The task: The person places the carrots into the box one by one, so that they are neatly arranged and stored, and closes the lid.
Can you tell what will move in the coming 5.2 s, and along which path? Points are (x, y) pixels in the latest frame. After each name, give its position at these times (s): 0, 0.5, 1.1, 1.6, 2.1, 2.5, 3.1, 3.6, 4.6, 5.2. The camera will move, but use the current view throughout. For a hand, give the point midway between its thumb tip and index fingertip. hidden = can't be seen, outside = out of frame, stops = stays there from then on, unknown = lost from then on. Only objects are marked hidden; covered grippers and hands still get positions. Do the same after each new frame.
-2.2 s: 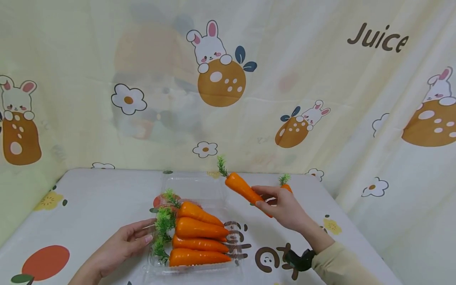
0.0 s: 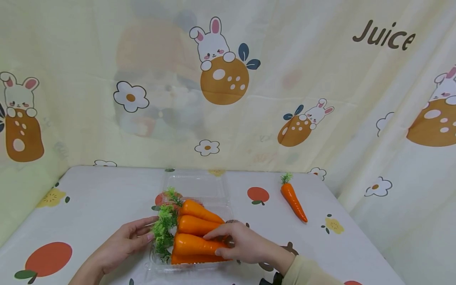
right hand: (217, 243) (218, 246) (218, 242) (218, 241) (219, 240) (220, 240) (220, 240) (220, 241) (249, 210) (283, 191)

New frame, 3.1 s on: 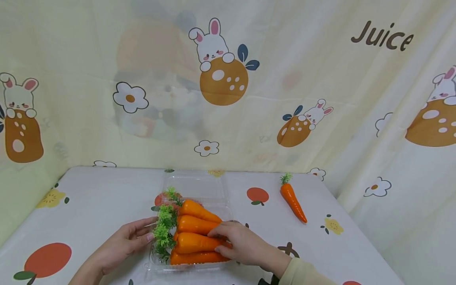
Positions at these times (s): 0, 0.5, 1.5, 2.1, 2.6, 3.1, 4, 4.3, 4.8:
right hand: (220, 241) (220, 241) (248, 210) (282, 191) (297, 186) (303, 191) (299, 200) stops

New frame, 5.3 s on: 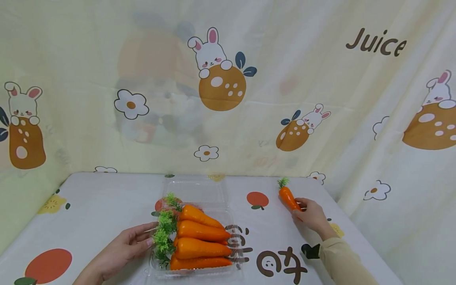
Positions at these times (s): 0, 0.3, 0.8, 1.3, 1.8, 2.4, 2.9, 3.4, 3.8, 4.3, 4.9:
orange toy carrot with green leaves: (291, 203) (290, 201) (286, 197) (266, 191) (245, 195) (230, 203) (219, 212) (215, 219) (210, 226) (206, 228) (204, 233)
right hand: (299, 204) (300, 203) (295, 201) (278, 195) (259, 199) (245, 207) (236, 213) (231, 219) (228, 224) (226, 228) (222, 231)

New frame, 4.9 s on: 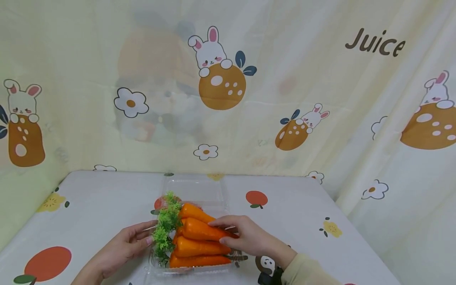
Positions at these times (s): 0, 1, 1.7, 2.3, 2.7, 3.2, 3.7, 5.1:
right hand: (221, 229) (216, 229) (218, 229) (219, 229) (219, 228) (223, 224) (231, 217) (246, 201)

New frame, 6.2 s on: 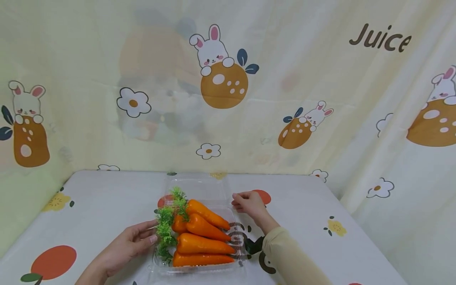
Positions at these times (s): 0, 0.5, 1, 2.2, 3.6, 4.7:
right hand: (240, 195) (236, 195) (238, 193) (242, 198) (244, 207) (246, 209)

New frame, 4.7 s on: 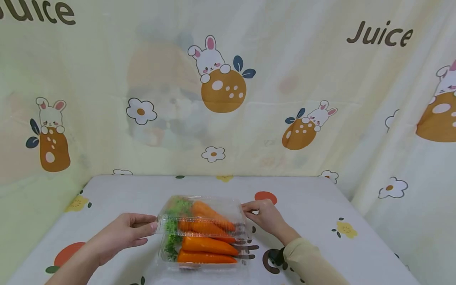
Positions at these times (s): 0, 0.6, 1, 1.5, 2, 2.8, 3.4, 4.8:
left hand: (167, 219) (168, 248) (170, 252) (169, 254) (169, 257) (170, 264) (169, 259) (170, 257)
right hand: (248, 210) (250, 212) (257, 223) (255, 251) (252, 264) (252, 261) stops

